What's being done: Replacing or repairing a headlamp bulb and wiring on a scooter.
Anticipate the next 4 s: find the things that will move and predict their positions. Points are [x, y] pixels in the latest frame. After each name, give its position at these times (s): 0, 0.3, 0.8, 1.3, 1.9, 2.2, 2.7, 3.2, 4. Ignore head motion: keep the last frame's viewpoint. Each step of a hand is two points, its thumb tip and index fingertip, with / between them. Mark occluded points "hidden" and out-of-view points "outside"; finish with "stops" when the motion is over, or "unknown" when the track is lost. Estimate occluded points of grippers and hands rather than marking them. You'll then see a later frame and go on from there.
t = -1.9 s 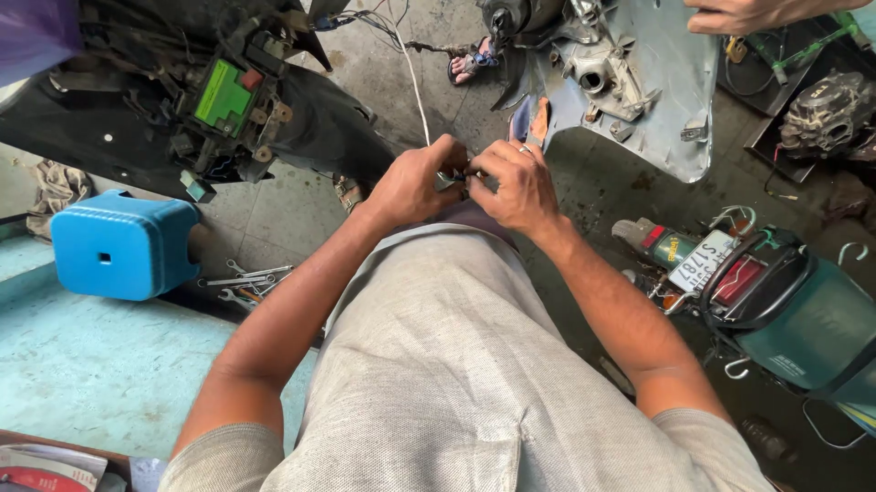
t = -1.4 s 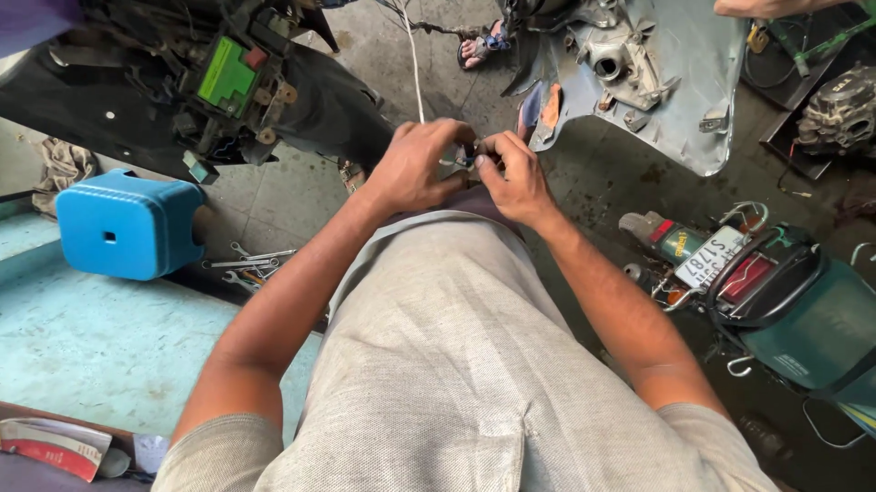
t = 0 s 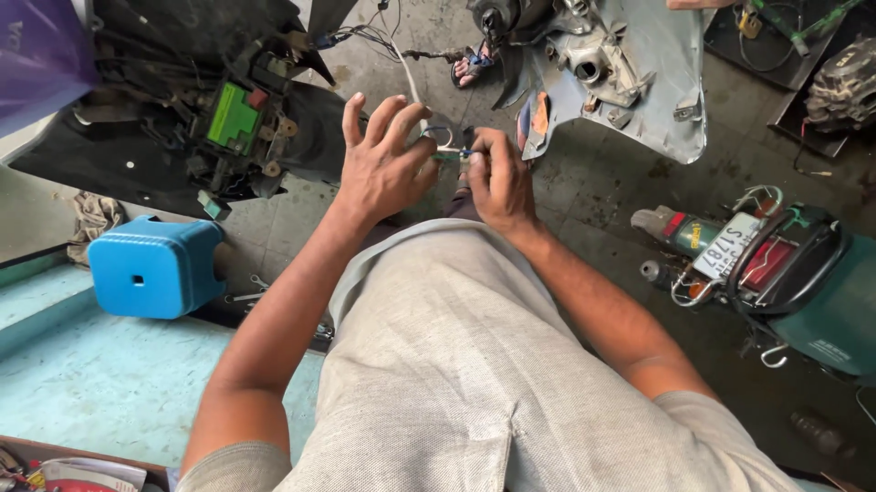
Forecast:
amber bulb in wired socket: [461, 154] [458, 156] [456, 161] [448, 172] [447, 181] [445, 180] [445, 169] [436, 167] [436, 169]
left hand: [432, 158]/[430, 146] [443, 164]/[432, 157] [442, 172]/[443, 154] [438, 170]/[431, 148] [423, 162]/[430, 154] [433, 148]/[419, 164] [436, 179]/[430, 167] [411, 152]/[403, 146] [426, 171]/[420, 165]
right hand: [471, 156]/[470, 143] [478, 154]/[478, 147] [471, 158]/[471, 145] [454, 168]/[452, 156] [460, 172]/[449, 173] [460, 167]/[447, 167] [453, 160]/[445, 162] [448, 156]/[442, 156] [443, 157]/[438, 158]

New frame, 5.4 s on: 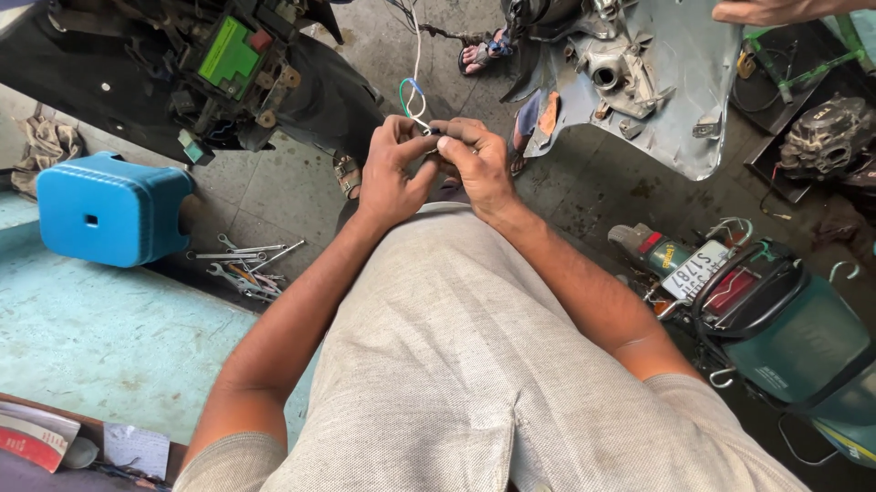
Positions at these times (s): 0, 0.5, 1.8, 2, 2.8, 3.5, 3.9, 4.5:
amber bulb in wired socket: [433, 145] [430, 142] [430, 123] [429, 126] [430, 129] [452, 133] [440, 127] [440, 131]
left hand: [435, 159]/[438, 140] [423, 156]/[432, 136] [418, 103]/[422, 108] [418, 106]/[422, 111] [418, 100]/[427, 103] [442, 125]/[433, 78] [427, 112]/[416, 61] [422, 106]/[427, 79]
right hand: [445, 144]/[433, 132] [447, 132]/[430, 129] [443, 103]/[440, 104] [438, 107]/[436, 103] [440, 120]/[437, 117] [465, 105]/[461, 102] [463, 112]/[449, 102] [464, 120]/[457, 108]

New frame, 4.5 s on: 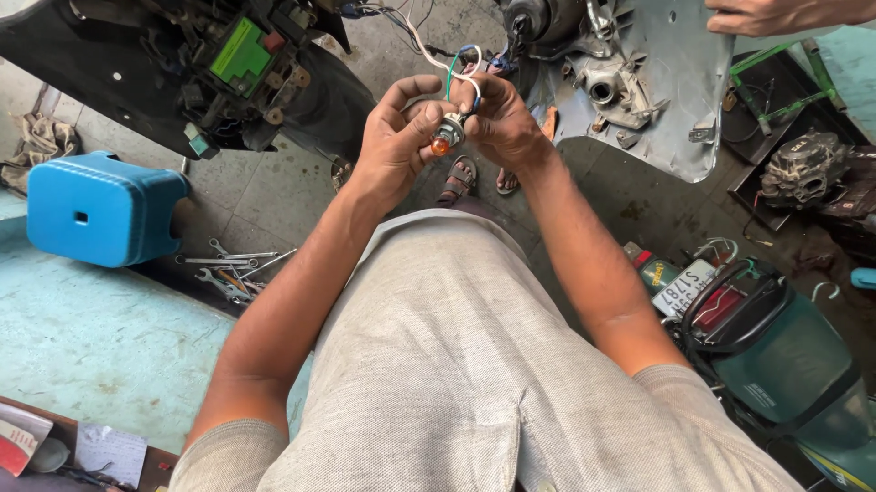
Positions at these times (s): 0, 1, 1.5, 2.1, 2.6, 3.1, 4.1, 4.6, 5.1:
amber bulb in wired socket: [448, 133] [436, 129] [433, 128] [425, 135] [426, 137] [422, 139] [414, 132] [417, 131] [418, 124]
left hand: [431, 107]/[435, 83] [444, 140]/[430, 108] [436, 136]/[421, 115] [420, 136]/[401, 116] [418, 140]/[401, 119] [421, 140]/[399, 121] [402, 133]/[370, 120] [411, 129]/[379, 118] [417, 127]/[385, 114]
right hand: [472, 122]/[465, 110] [457, 110]/[448, 107] [448, 119]/[447, 114] [452, 131]/[445, 114] [451, 133]/[445, 121] [446, 129]/[446, 124] [436, 130]/[432, 112] [438, 124]/[441, 108] [433, 124]/[431, 109]

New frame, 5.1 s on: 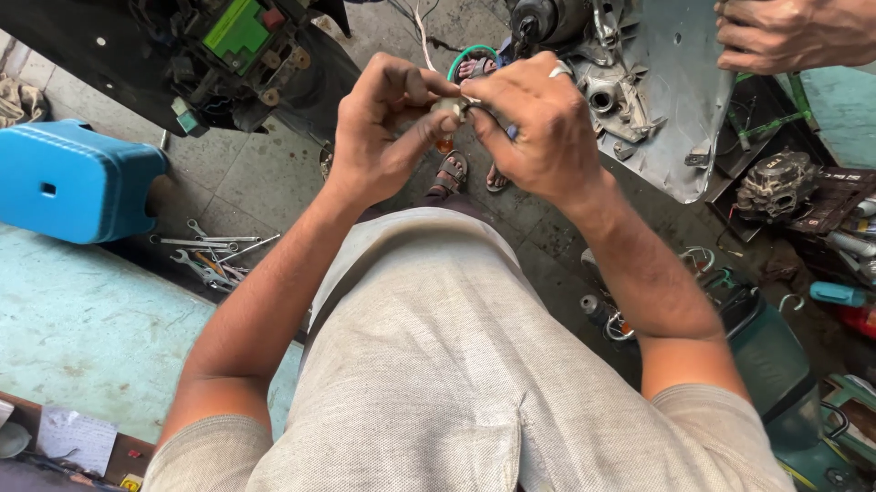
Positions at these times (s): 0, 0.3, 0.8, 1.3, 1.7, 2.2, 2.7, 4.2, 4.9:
amber bulb in wired socket: [450, 115] [456, 130] [515, 162] [559, 154] [572, 128] [578, 120] [570, 116] [591, 123] [591, 121]
grey scooter front panel with headlamp: [630, 71] [630, 71] [630, 71] [630, 71] [638, 125] [684, 78] [679, 60] [695, 76] [695, 81]
left hand: [449, 118]/[418, 101] [456, 121]/[441, 103] [517, 163]/[517, 139] [558, 170]/[565, 142] [575, 146]/[569, 114] [564, 134]/[568, 108] [582, 128]/[575, 107] [590, 139]/[588, 117] [581, 133]/[584, 114]
right hand: [466, 116]/[466, 101] [519, 149]/[523, 120] [521, 172]/[528, 151] [580, 166]/[567, 151] [585, 171]/[577, 165] [608, 155]/[624, 134] [597, 164]/[603, 152] [580, 167]/[591, 160] [581, 166]/[591, 162]

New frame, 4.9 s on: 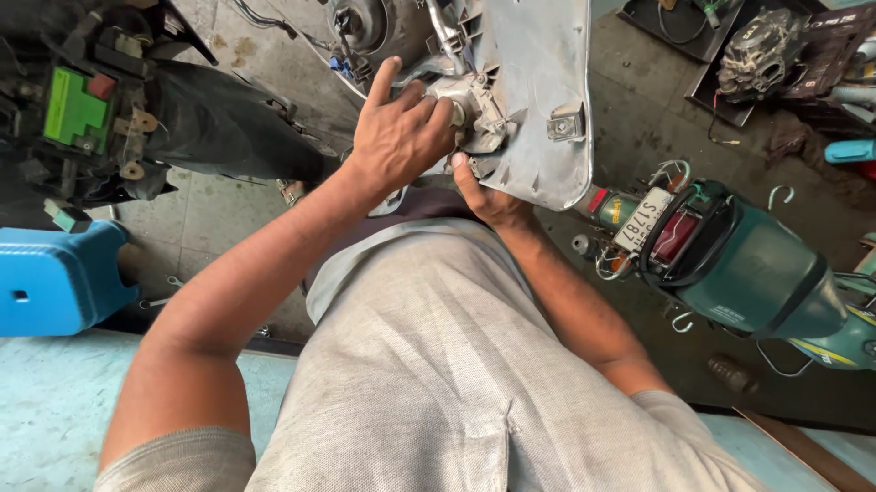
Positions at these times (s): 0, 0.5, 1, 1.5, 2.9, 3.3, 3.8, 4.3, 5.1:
left hand: [449, 127]/[440, 109] [439, 130]/[432, 102] [450, 129]/[441, 104] [459, 123]/[451, 101] [438, 108]/[432, 90] [444, 102]/[427, 108] [458, 109]/[423, 122] [446, 146]/[442, 105] [450, 134]/[442, 101]
right hand: [463, 160]/[461, 161] [464, 163]/[468, 156] [463, 161]/[464, 155] [464, 159]/[472, 146] [462, 158]/[463, 151] [459, 161]/[469, 141] [451, 162]/[469, 128] [452, 161]/[466, 131] [448, 161]/[458, 136]

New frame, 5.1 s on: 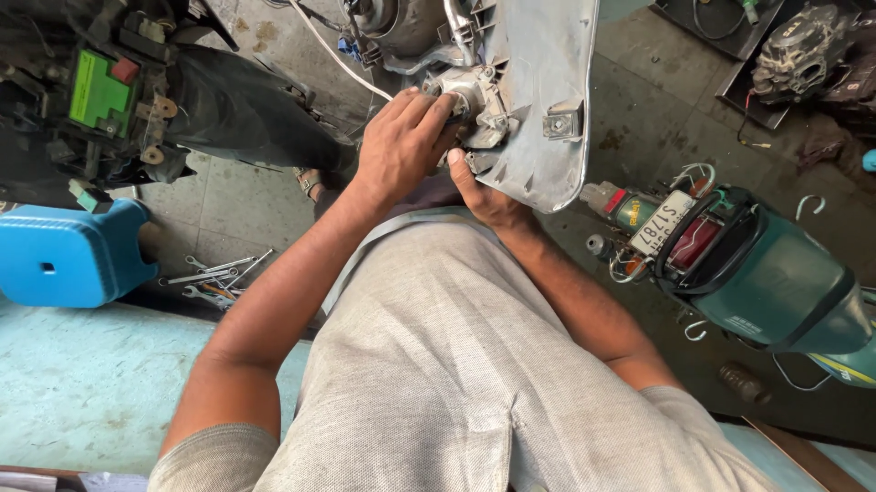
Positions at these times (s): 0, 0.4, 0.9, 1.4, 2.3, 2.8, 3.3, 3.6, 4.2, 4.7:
amber bulb in wired socket: [453, 104] [453, 106] [456, 109] [448, 104] [452, 108] [453, 108] [451, 110] [455, 110] [458, 112] [447, 124]
grey scooter front panel with headlamp: [494, 64] [489, 66] [489, 70] [491, 65] [490, 70] [488, 71] [487, 71] [490, 71] [497, 49] [462, 11]
left hand: [456, 129]/[448, 96] [440, 127]/[452, 89] [440, 140]/[470, 115] [455, 124]/[439, 98] [449, 132]/[437, 100] [451, 129]/[441, 108] [436, 127]/[448, 103] [438, 124]/[450, 104] [439, 144]/[447, 103] [292, 193]/[265, 163]
right hand: [453, 158]/[464, 132] [455, 162]/[471, 132] [456, 161]/[475, 132] [454, 158]/[456, 148] [452, 161]/[466, 136] [454, 165]/[470, 129] [452, 165]/[469, 135] [451, 166]/[467, 139] [458, 163]/[480, 125] [450, 163]/[467, 135]

